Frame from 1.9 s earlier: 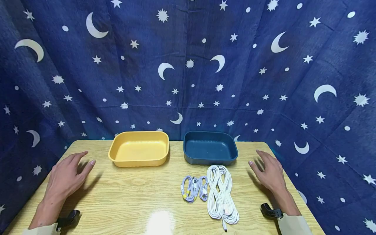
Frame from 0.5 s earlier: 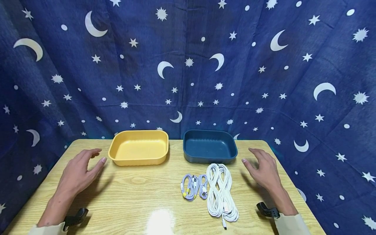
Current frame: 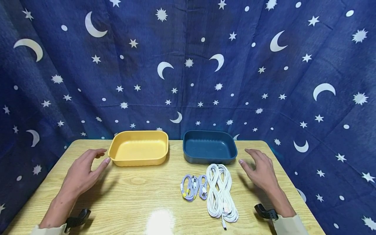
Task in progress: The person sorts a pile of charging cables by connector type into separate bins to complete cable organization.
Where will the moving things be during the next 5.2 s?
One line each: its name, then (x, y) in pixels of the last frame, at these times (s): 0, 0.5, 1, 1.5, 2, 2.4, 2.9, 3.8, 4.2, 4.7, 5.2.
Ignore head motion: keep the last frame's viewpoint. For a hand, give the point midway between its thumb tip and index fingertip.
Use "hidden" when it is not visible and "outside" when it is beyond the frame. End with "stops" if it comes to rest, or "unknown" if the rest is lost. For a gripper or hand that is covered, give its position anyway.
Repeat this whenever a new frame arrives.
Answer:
left hand: (107, 156) (112, 157) (115, 158) (115, 159) (115, 161) (115, 162) (116, 162) (118, 162) stops
right hand: (245, 156) (242, 157) (239, 158) (237, 159) (235, 160) (234, 161) (232, 162) (222, 168) (217, 172) (211, 177) (203, 185)

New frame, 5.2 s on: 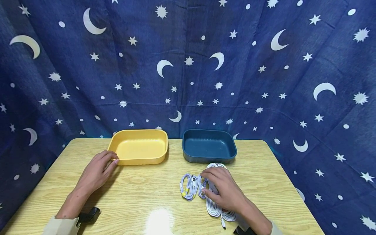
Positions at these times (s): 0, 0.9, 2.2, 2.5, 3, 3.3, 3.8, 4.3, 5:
lavender cable with yellow tie: (185, 185) (185, 185) (185, 186) (185, 186) (186, 179) (185, 174) (176, 162) (168, 155) (156, 147)
right hand: (202, 184) (190, 201) (190, 195) (190, 192) (192, 185) (191, 179) (180, 168) (173, 159) (161, 152)

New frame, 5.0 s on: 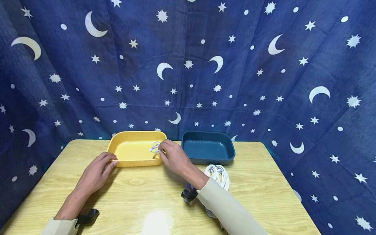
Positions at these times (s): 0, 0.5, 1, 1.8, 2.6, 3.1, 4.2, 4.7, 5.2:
right hand: (160, 153) (156, 149) (153, 148) (154, 151) (154, 161) (155, 174) (175, 191) (182, 196) (187, 201)

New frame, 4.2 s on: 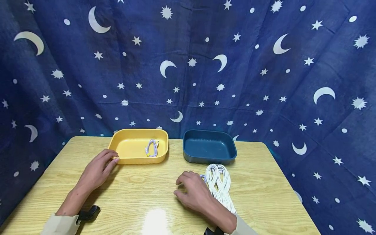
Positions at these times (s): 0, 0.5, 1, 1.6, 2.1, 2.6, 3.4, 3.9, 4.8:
lavender cable with yellow tie: hidden hidden (190, 188) (186, 185) (183, 180) (182, 179) (178, 168) (172, 162) (162, 151)
right hand: (177, 190) (183, 195) (189, 200) (191, 196) (189, 187) (188, 187) (185, 175) (179, 169) (167, 156)

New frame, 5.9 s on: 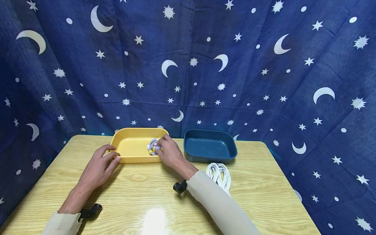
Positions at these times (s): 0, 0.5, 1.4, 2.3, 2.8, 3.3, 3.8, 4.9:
right hand: (158, 148) (161, 149) (169, 160) (179, 174) (186, 178) (191, 180) (195, 184) (203, 196)

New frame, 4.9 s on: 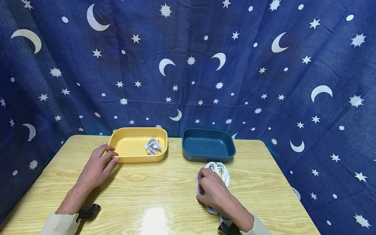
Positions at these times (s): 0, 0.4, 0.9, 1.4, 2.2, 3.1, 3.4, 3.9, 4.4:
lavender cable with white plugs: (199, 184) (196, 181) (195, 179) (192, 175) (187, 167) (173, 155) (167, 152) (164, 148) (160, 144)
right hand: (202, 196) (203, 192) (202, 189) (199, 184) (195, 176) (181, 164) (176, 161) (171, 156) (167, 152)

